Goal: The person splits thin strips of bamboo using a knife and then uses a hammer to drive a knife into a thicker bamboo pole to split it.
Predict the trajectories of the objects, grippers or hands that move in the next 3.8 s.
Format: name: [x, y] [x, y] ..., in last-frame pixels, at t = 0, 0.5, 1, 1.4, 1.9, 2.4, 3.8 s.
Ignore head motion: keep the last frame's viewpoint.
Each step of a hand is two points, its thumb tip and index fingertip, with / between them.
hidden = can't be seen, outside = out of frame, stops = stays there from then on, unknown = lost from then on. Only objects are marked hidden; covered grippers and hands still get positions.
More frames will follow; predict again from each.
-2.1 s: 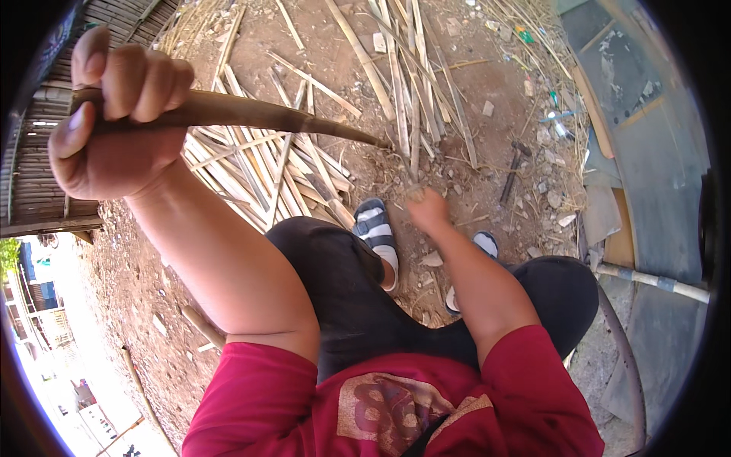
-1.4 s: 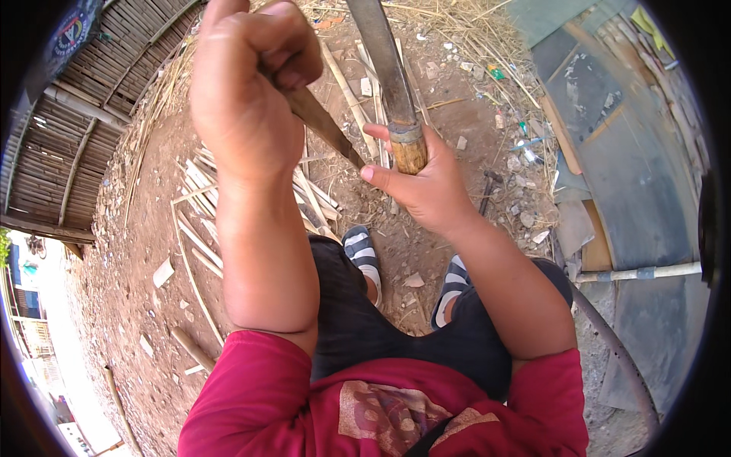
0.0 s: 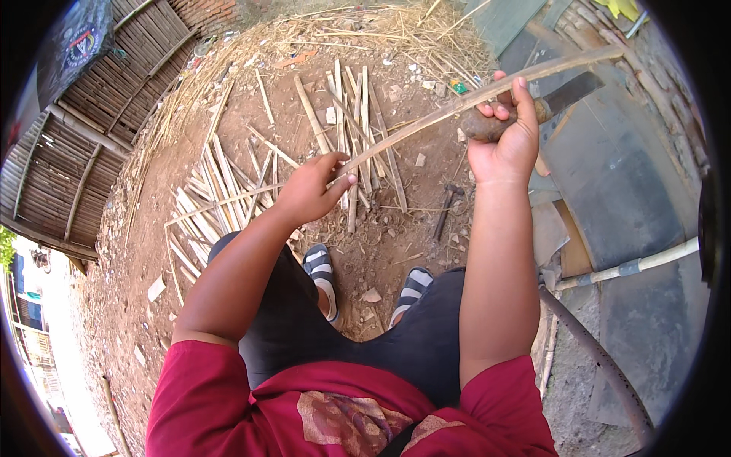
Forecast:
machete with wooden handle: [548, 105] [513, 39] [412, 65] [396, 76] [387, 77] [396, 78] [392, 93]
brownish bamboo strip: [440, 114] [366, 61] [343, 92] [345, 89] [343, 85] [349, 99] [286, 146]
left hand: [354, 182]/[341, 159] [285, 160]/[285, 173] [272, 171]/[264, 185] [275, 170]/[267, 185] [260, 174]/[258, 184] [258, 191]/[253, 201] [201, 232]/[200, 240]
right hand: [518, 79]/[508, 80] [480, 96]/[491, 107] [438, 128]/[447, 119] [430, 132]/[439, 121] [428, 131]/[436, 126] [428, 127]/[437, 124] [421, 141]/[427, 133]

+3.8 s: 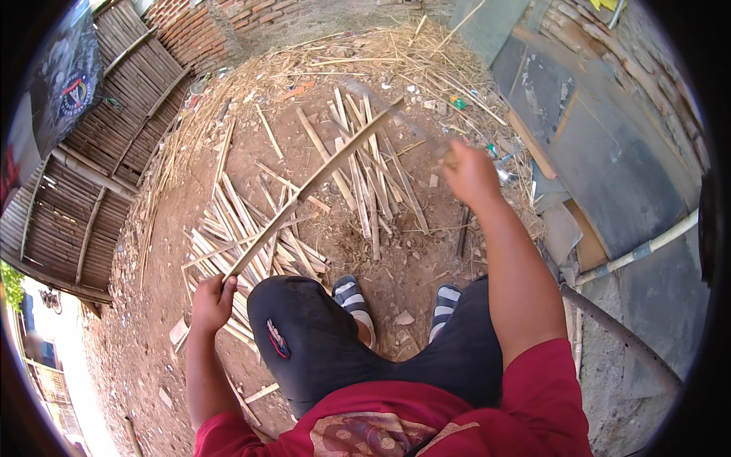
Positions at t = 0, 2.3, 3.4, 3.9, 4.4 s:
machete with wooden handle: [409, 123] hidden hidden hidden [681, 205]
brownish bamboo strip: [311, 185] [354, 179] stops
right hand: [442, 167]/[446, 159] [621, 198]/[556, 172] [611, 278]/[556, 271] unknown

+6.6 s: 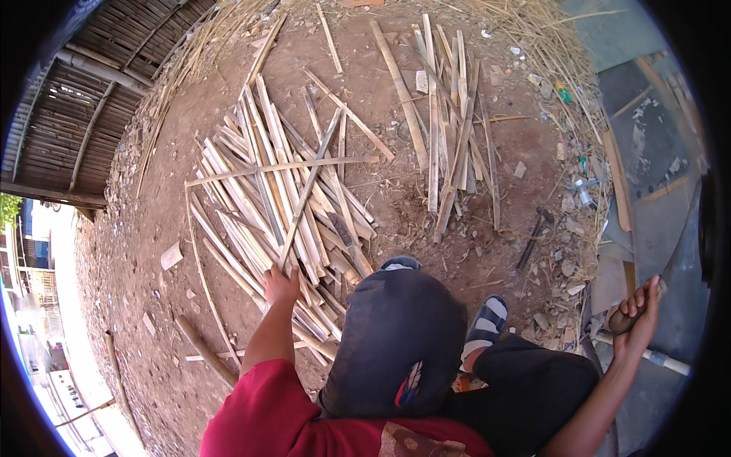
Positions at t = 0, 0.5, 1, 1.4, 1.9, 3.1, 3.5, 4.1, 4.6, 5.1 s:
machete with wooden handle: [668, 265] [679, 257] [682, 251] [616, 149] [605, 127] [523, 112] [387, 133] [412, 120] [463, 109] [389, 189]
pale greenish bamboo strip: [307, 191] [298, 179] [294, 167] [372, 88] [523, 114] [351, 74] [323, 92] [311, 180] [306, 152] [323, 143]
left hand: [297, 269]/[275, 264] [289, 265]/[281, 268] [267, 264]/[261, 266] [288, 241]/[262, 242] [359, 309]/[310, 313] unknown
right hand: [657, 281]/[648, 283] [662, 274]/[653, 279] [658, 268]/[648, 279] [592, 260]/[594, 256] [600, 231]/[615, 218] [530, 251]/[541, 216] [437, 234]/[447, 196] [444, 205]/[456, 177] [457, 188]/[464, 179] [403, 245]/[412, 233]

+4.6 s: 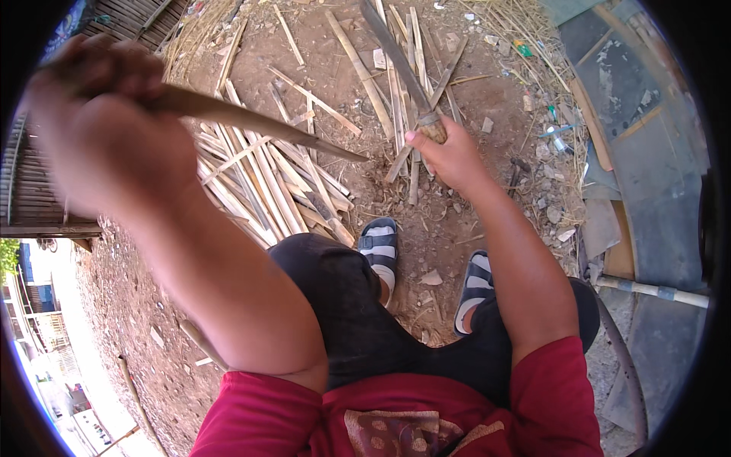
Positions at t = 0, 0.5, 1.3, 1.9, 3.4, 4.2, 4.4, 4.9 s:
machete with wooden handle: [400, 66] [352, 155] [365, 114] [348, 107] [363, 129] [321, 130] [321, 103] [354, 121]
pale greenish bamboo strip: [257, 122] [282, 115] [286, 121] [287, 120] [269, 117] [287, 123] [282, 124] [285, 117]
right hand: [407, 137]/[416, 130] [373, 206]/[381, 194] [374, 191]/[382, 175] [364, 188]/[372, 175] [376, 191]/[386, 179] [362, 192]/[369, 174] [368, 179]/[372, 158] [386, 184]/[393, 165]

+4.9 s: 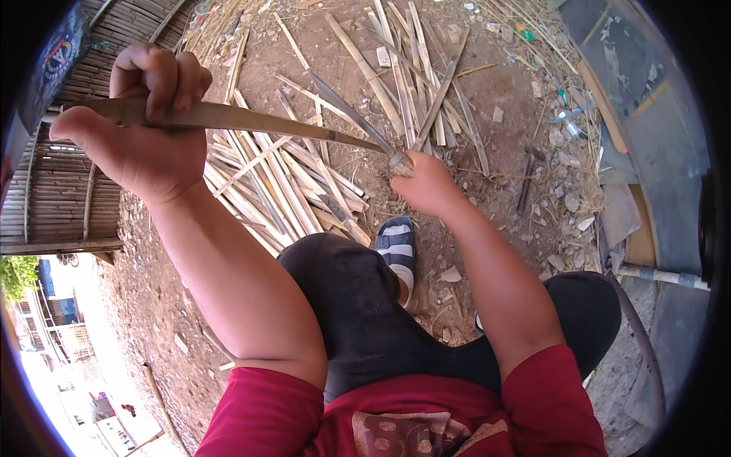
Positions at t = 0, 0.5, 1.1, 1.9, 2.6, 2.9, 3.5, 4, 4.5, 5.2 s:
machete with wooden handle: [360, 121] [318, 107] [349, 132] [357, 115] [342, 149] [325, 125] [297, 104] [372, 108] [370, 127] [359, 150]
pale greenish bamboo strip: [274, 125] [268, 116] [271, 115] [283, 124] [284, 132] [277, 137] [271, 132] [282, 120] [287, 116] [298, 119]
left hand: [47, 145]/[154, 76] [41, 170]/[131, 70] [52, 142]/[136, 80] [61, 144]/[133, 86] [67, 158]/[130, 105] [67, 168]/[125, 115] [71, 158]/[130, 110] [61, 137]/[136, 80] [57, 126]/[144, 77] [59, 138]/[140, 77]
right hand: [396, 182]/[402, 163] [383, 172]/[386, 148] [377, 195]/[385, 179] [376, 193]/[388, 173] [371, 211]/[378, 191] [369, 192]/[377, 173] [352, 186]/[361, 159] [391, 180]/[397, 165] [390, 192]/[400, 174] [381, 211]/[391, 197]

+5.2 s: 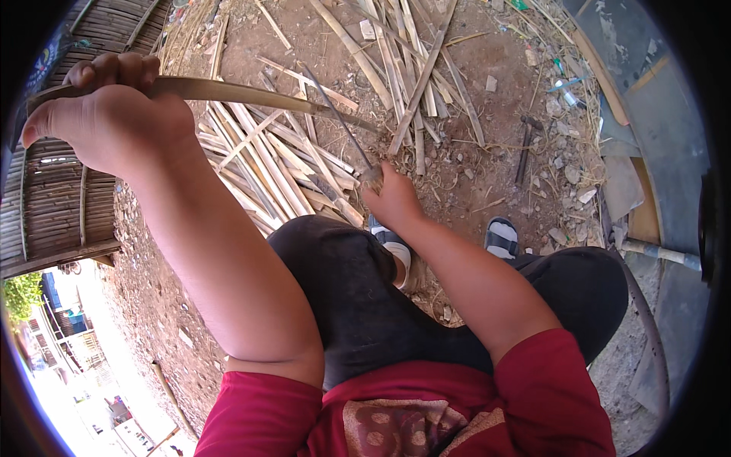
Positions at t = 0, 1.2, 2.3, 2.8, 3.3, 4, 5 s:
machete with wooden handle: [343, 126] [365, 130] [369, 125] [373, 140] [382, 154] [383, 145] [389, 161]
left hand: [26, 159]/[96, 81] [32, 168]/[91, 92] [31, 168]/[91, 93] [32, 174]/[92, 96] [31, 174]/[89, 97] stops
right hand: [370, 188]/[380, 172] [392, 181]/[400, 170] [386, 181]/[398, 167] [392, 189]/[402, 176] [392, 195]/[401, 183] [399, 188]/[408, 177] [397, 203]/[406, 188]

